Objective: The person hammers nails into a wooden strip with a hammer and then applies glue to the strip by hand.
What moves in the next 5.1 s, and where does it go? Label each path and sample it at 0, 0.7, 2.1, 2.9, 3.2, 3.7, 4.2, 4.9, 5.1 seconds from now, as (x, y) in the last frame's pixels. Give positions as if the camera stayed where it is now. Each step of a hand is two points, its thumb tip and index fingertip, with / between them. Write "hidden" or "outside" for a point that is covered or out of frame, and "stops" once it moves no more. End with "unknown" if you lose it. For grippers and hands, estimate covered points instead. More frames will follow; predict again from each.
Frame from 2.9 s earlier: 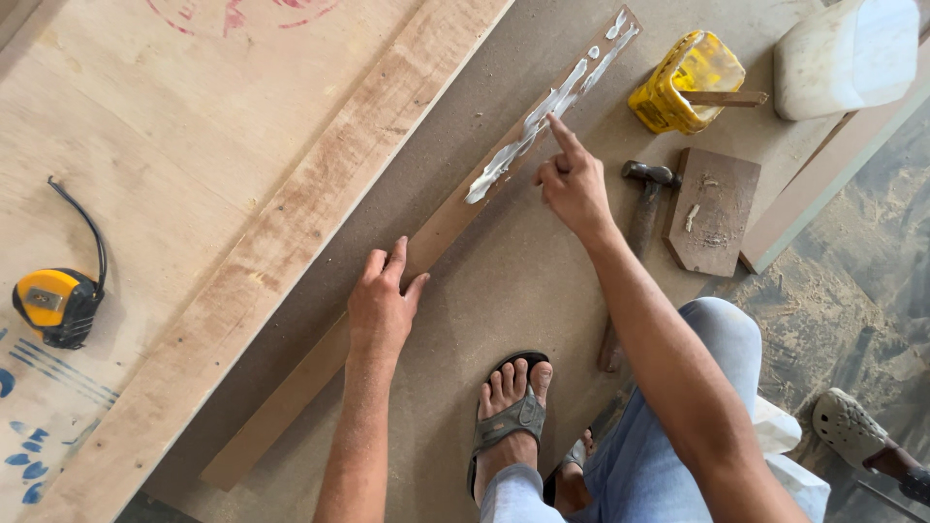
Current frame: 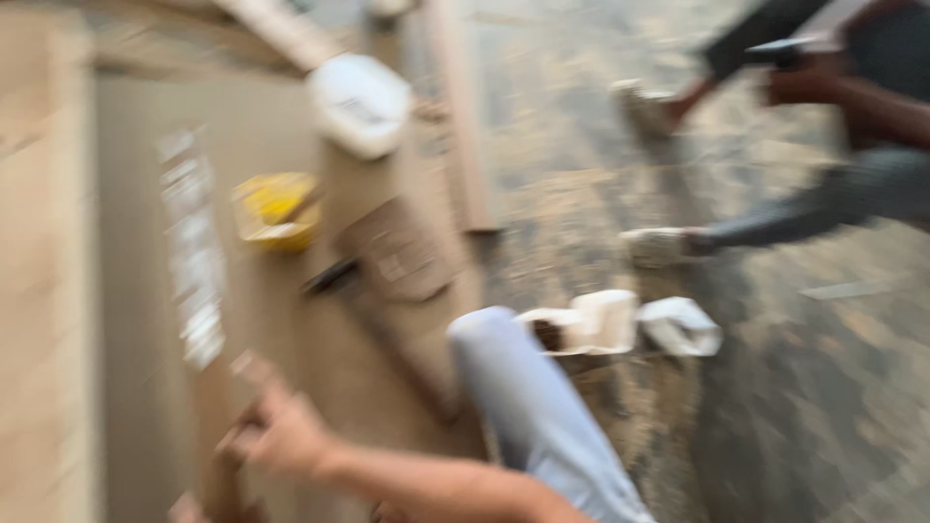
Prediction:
long thin wooden strip: (212, 392) (216, 404) (228, 426) stops
left hand: (274, 490)/(213, 478) (252, 497)/(200, 503) (267, 499)/(216, 503) stops
right hand: (232, 439)/(248, 364) (249, 326)/(207, 280) (252, 352)/(202, 322) (259, 389)/(208, 361) (241, 341)/(198, 311) (252, 338)/(200, 311) (259, 389)/(204, 364) (262, 354)/(210, 330) (252, 332)/(207, 295)

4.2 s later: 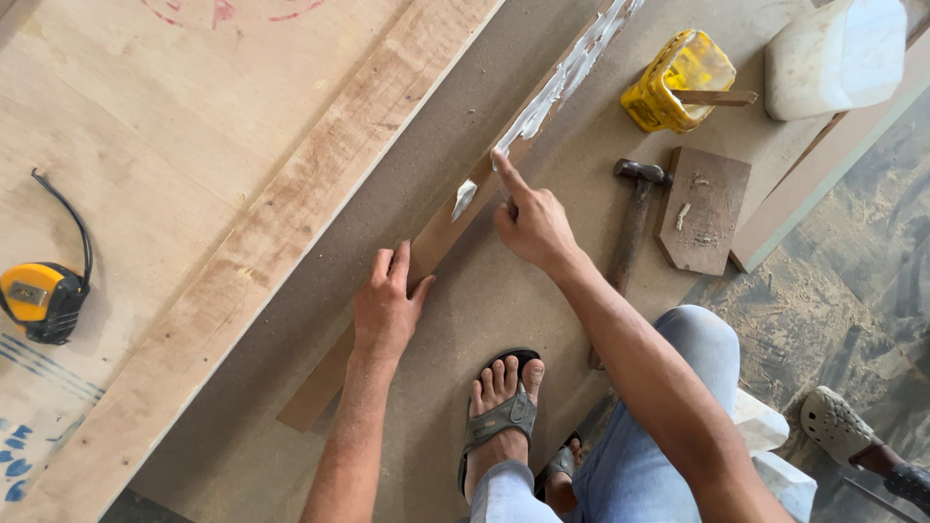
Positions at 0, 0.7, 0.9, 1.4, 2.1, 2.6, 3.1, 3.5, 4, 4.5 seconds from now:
long thin wooden strip: (464, 202) (465, 201) (466, 199) (467, 191) (468, 186) (472, 180) (470, 185) (467, 193) (467, 193) (457, 189)
left hand: (429, 279)/(404, 242) (429, 278)/(404, 242) (431, 276)/(405, 240) (431, 269)/(406, 231) (426, 263)/(400, 225) (436, 259)/(409, 219) (434, 268)/(408, 231) (434, 271)/(408, 233) (433, 272)/(406, 236) (434, 270)/(401, 230)
right hand: (514, 208)/(506, 146) (539, 186)/(535, 127) (555, 164)/(564, 98) (532, 200)/(533, 130) (554, 160)/(560, 86) (554, 157)/(560, 100) (571, 134)/(570, 66) (520, 191)/(508, 125) (482, 231)/(475, 169) (463, 278)/(438, 223)

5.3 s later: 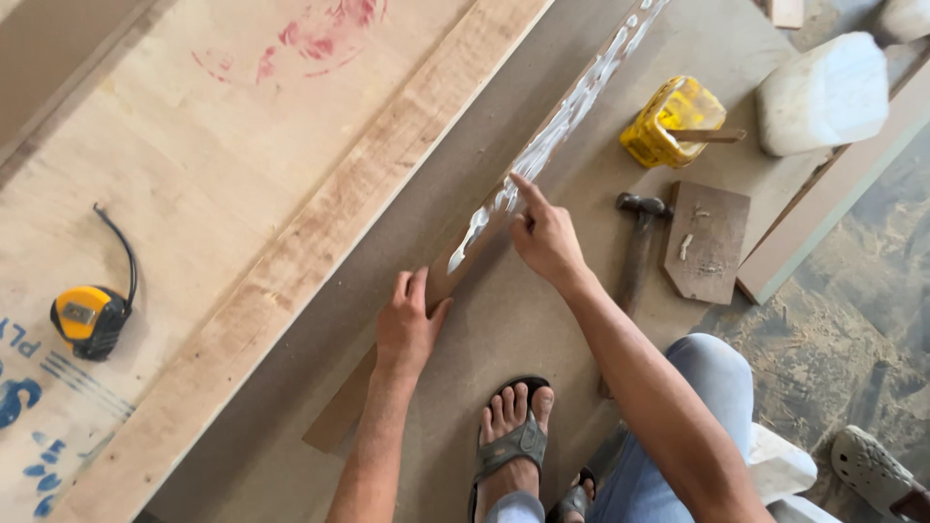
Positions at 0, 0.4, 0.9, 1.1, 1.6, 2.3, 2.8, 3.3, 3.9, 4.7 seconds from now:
long thin wooden strip: (478, 225) (484, 224) (479, 228) (480, 226) (474, 230) (510, 217) (553, 188) (559, 177) (545, 179) (521, 199)
left hand: (448, 303)/(423, 271) (452, 297)/(427, 264) (450, 301)/(425, 268) (449, 301)/(424, 269) (447, 303)/(421, 270) (457, 303)/(433, 270) (511, 276)/(484, 243) (484, 278)/(470, 266) (475, 277)/(468, 275) (467, 279)/(464, 282)
right hand: (520, 225)/(514, 174) (517, 249)/(509, 196) (507, 285)/(501, 224) (495, 290)/(485, 247) (496, 291)/(479, 239) (533, 252)/(541, 195) (528, 249)/(579, 216) (543, 232)/(594, 195) (556, 220)/(553, 162) (509, 281)/(502, 224)

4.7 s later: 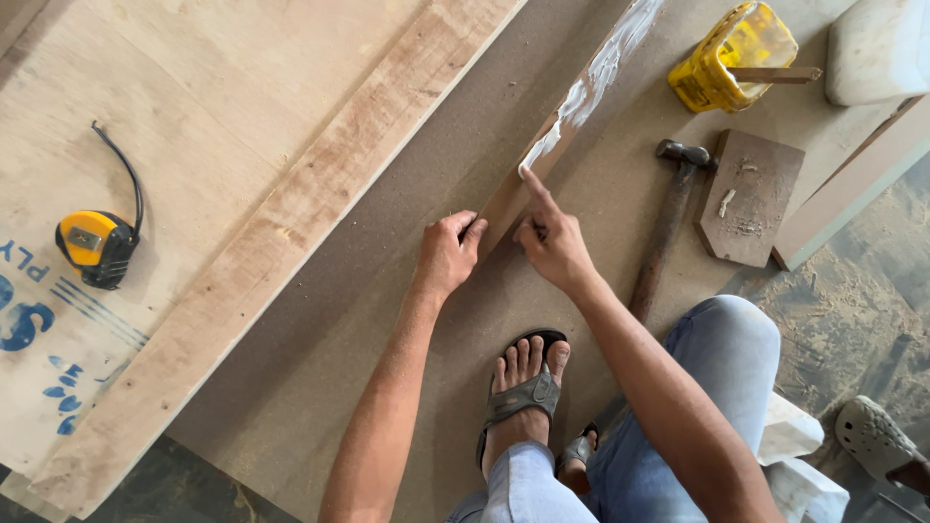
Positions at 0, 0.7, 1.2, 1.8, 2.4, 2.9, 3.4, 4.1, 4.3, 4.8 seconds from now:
long thin wooden strip: (552, 138) (551, 140) (548, 146) (548, 150) (546, 154) stops
right hand: (528, 229)/(529, 165) (563, 184)/(567, 118) (572, 177)/(576, 119) (541, 235)/(551, 169) (565, 197)/(562, 136) (532, 249)/(530, 187) (517, 257)/(517, 219) (539, 224)/(532, 169) (537, 224)/(526, 164) (517, 276)/(503, 221)

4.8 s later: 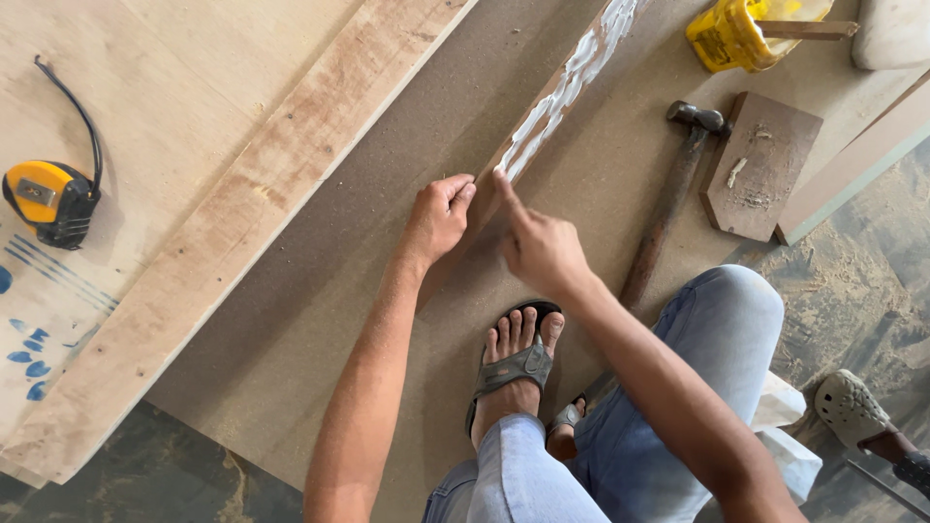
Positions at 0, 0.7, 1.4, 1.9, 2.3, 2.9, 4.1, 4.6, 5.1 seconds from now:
right hand: (516, 235)/(505, 174) (536, 202)/(521, 148) (572, 138)/(565, 77) (516, 240)/(498, 195) (570, 161)/(569, 90) (532, 205)/(518, 136) (602, 110)/(609, 28) (589, 128)/(587, 64) (607, 121)/(603, 54)

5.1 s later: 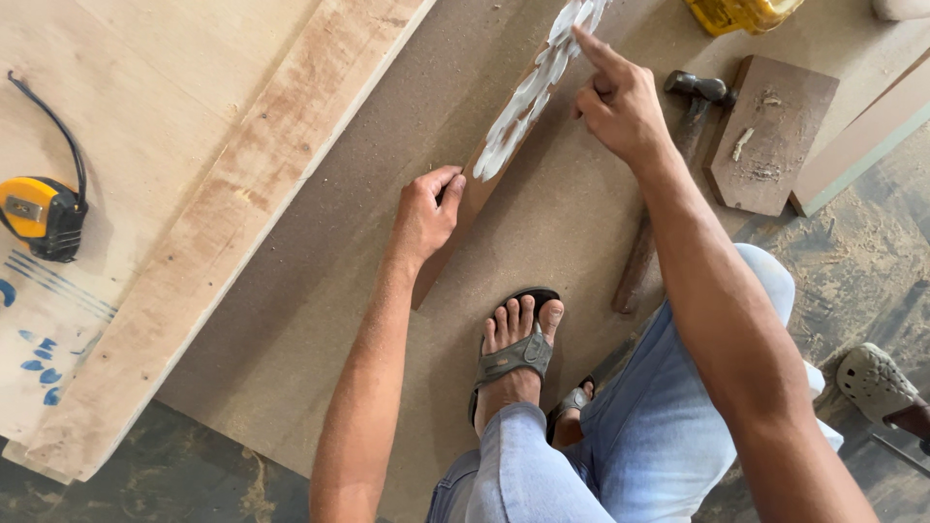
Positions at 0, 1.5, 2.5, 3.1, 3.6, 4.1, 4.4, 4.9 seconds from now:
long thin wooden strip: (535, 90) (634, 10) outside stops
yellow glue container: (741, 10) (741, 10) (741, 10) (716, 68) (697, 92) (693, 99) (687, 98) (686, 95)
small wooden glue stick: outside outside (792, 42) (840, 57) (795, 57) (790, 102) (741, 132) (759, 120)
left hand: (460, 176)/(461, 170) (488, 132)/(483, 122) (584, 151)/(555, 90) (796, 113)/outside (763, 135)/(767, 14) (758, 134)/(764, 26) (747, 127)/(743, 30) (756, 135)/(744, 31)
right hand: (593, 89)/(584, 16) (693, 149)/(741, 93) (865, 44)/outside (907, 52)/outside (833, 82)/(878, 40) (838, 102)/(868, 74) (785, 118)/(815, 97) (814, 123)/(838, 114)

